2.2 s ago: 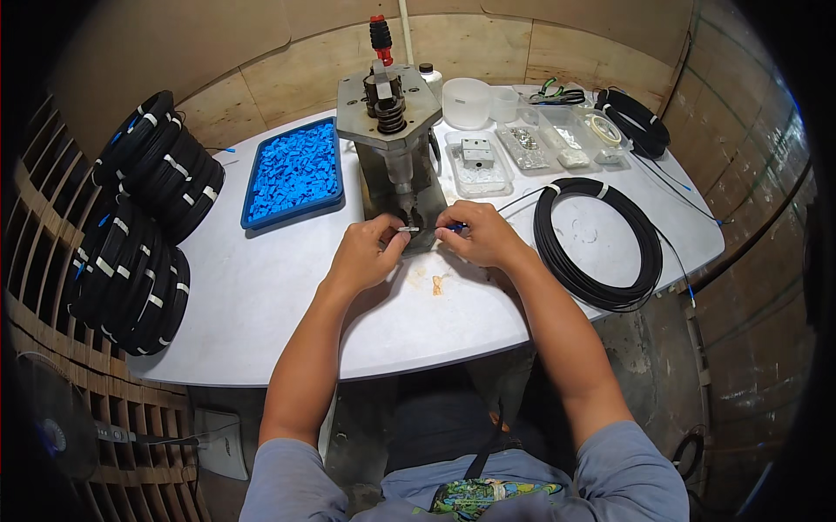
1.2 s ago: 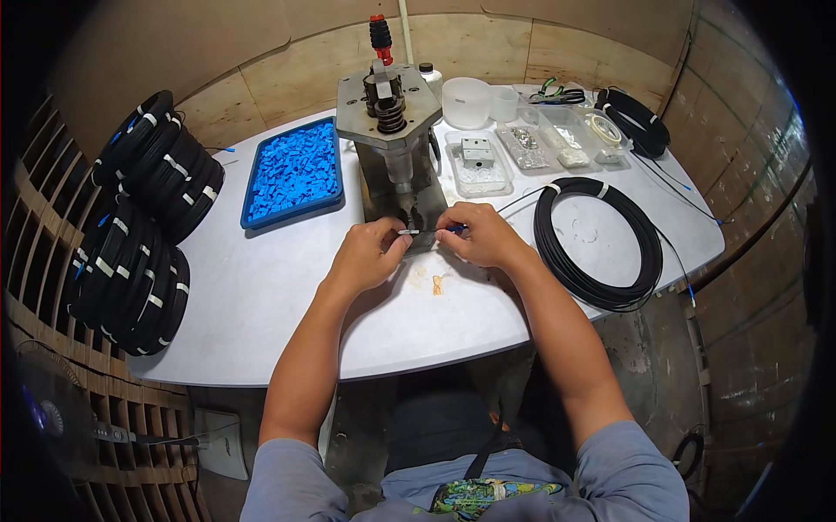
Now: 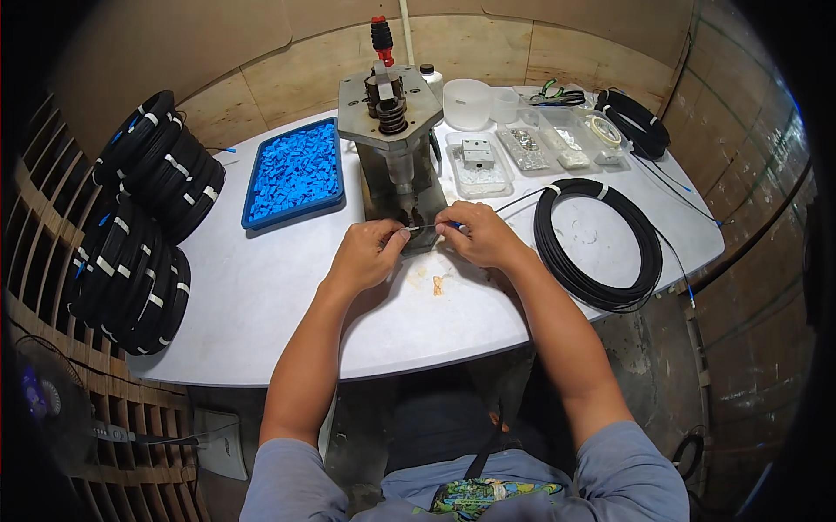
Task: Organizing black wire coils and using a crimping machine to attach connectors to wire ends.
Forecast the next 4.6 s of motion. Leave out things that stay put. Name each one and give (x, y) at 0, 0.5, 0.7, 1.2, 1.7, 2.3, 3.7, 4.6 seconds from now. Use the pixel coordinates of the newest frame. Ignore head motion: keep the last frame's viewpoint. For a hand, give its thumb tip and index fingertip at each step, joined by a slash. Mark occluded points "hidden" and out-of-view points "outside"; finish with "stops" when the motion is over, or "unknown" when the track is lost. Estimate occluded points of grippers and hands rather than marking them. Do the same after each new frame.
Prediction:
left hand: (406, 236)/(400, 232) (403, 233)/(401, 229) (399, 232)/(401, 222) (402, 231)/(400, 220) (403, 228)/(401, 221) (405, 228)/(403, 226) (402, 228)/(403, 218) (408, 226)/(406, 216)

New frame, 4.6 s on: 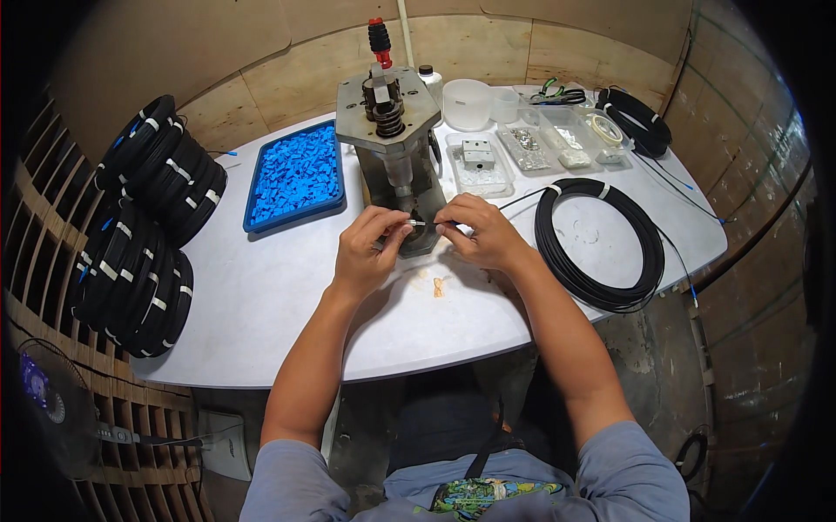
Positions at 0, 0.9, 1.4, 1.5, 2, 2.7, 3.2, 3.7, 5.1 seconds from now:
black wire end with white and metal connector: (425, 223) (425, 225) (424, 225) (424, 224) (425, 226) (454, 196) (459, 199) (463, 198) (465, 182)
small blue connector housing: hidden hidden hidden hidden hidden hidden hidden (302, 187) (448, 167)
left hand: (408, 227)/(406, 218) (407, 229)/(406, 223) (404, 230)/(404, 221) (404, 230)/(404, 220) (406, 230)/(406, 225) (299, 183)/(298, 182) (318, 197)/(309, 192) (313, 191)/(307, 187) (443, 175)/(439, 154)
right hand: (442, 230)/(441, 222) (441, 228)/(443, 227) (442, 233)/(446, 228) (442, 232)/(446, 227) (443, 233)/(447, 227) (460, 207)/(466, 204) (462, 210)/(468, 207) (464, 208)/(471, 207) (468, 195)/(471, 197)

